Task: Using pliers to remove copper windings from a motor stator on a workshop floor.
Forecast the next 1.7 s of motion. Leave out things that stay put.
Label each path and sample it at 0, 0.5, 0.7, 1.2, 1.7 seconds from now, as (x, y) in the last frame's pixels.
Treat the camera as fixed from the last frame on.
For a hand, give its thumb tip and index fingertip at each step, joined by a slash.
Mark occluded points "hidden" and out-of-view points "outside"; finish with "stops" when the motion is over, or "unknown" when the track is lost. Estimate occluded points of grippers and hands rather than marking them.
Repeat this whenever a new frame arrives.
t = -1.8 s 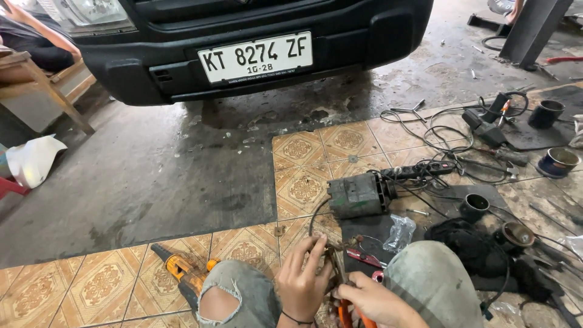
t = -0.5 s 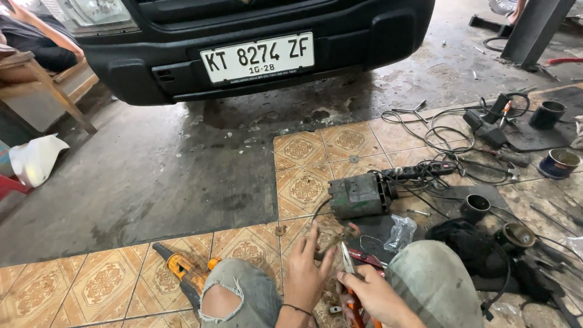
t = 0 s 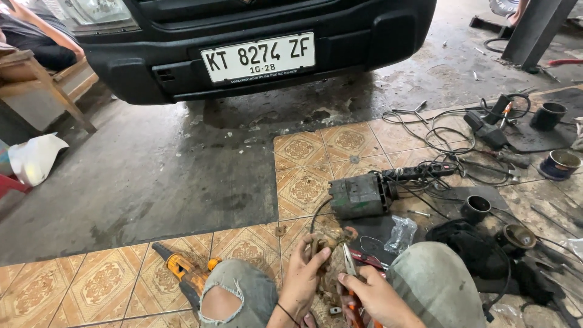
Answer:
left hand: (325, 252)/(320, 237) (330, 250)/(331, 240) (319, 246)/(331, 251) (311, 241)/(337, 247) (346, 270)/(343, 240)
right hand: (342, 277)/(345, 287) (342, 278)/(344, 289) (343, 282)/(343, 288) (340, 289)/(344, 295) (345, 288)/(337, 284)

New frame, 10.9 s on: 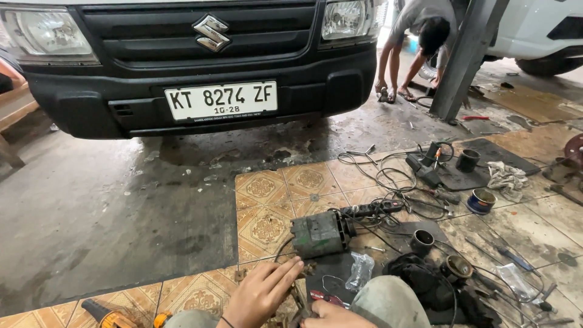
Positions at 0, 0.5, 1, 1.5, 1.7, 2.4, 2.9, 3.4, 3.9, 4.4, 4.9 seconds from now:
orange-handled long-nose pliers: (304, 314) (305, 314) (315, 324) outside outside (327, 325) (329, 316) (324, 315) (324, 312) (315, 314) (315, 314)
rusty metal part with windings: (287, 274) (288, 274) (286, 275) (285, 279) (284, 279) (287, 266) (279, 253) (273, 255) (278, 262) (290, 279) (290, 278)
left hand: (288, 285)/(300, 261) (289, 284)/(299, 261) (290, 282)/(300, 259) (290, 288)/(302, 263) (291, 287)/(302, 264) (283, 278)/(286, 241) (271, 255)/(264, 236) (256, 246)/(276, 264) (273, 260)/(285, 249) (286, 275)/(297, 268) (287, 278)/(293, 266)
right hand: (307, 323)/(314, 319) (307, 324)/(313, 319) (310, 325)/outside (310, 326)/outside outside (304, 322)/(317, 323) (311, 311)/(322, 322) (305, 312)/(319, 323) (310, 312)/(308, 318) stops

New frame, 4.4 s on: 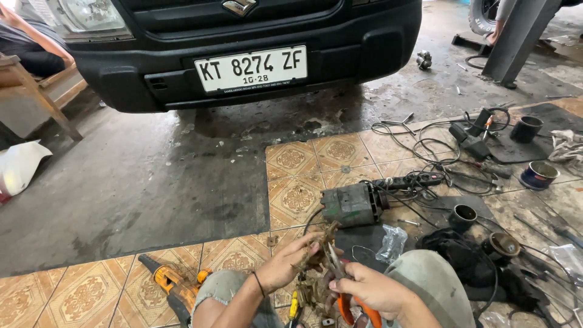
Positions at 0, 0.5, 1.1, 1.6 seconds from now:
orange-handled long-nose pliers: (343, 282) (343, 282) (348, 283) (354, 298)
rusty metal part with windings: (319, 248) (318, 248) (319, 254) (327, 270)
left hand: (315, 244)/(326, 238) (316, 247)/(322, 235) (314, 245)/(321, 238) (323, 276)/(333, 244)
right hand: (336, 285)/(333, 285) (336, 281)/(335, 283) (334, 271)/(343, 290) (334, 292)/(344, 301)

